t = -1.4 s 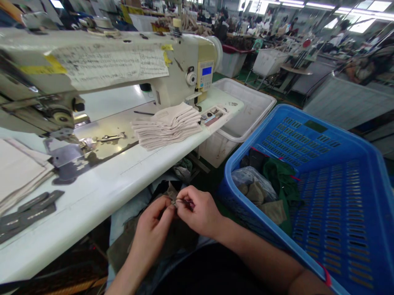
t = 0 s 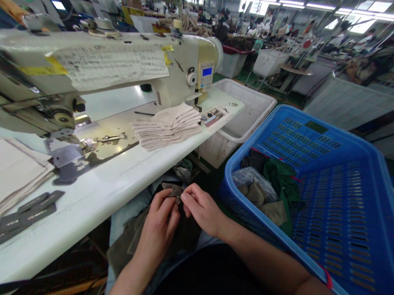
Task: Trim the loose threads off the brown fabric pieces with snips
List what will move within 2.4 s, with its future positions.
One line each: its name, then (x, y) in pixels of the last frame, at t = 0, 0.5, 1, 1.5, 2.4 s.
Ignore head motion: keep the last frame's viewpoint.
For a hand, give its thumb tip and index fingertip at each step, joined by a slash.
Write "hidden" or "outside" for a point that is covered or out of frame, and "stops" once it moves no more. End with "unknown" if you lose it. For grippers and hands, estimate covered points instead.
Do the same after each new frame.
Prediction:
left hand: (175, 205)/(180, 204) (176, 207)/(181, 206) (180, 206)/(181, 209) (169, 204)/(172, 209) (173, 204)/(169, 213)
right hand: (181, 196)/(184, 203) (177, 196)/(181, 195) (180, 199)/(180, 204) (183, 190)/(187, 194) (177, 193)/(181, 197)

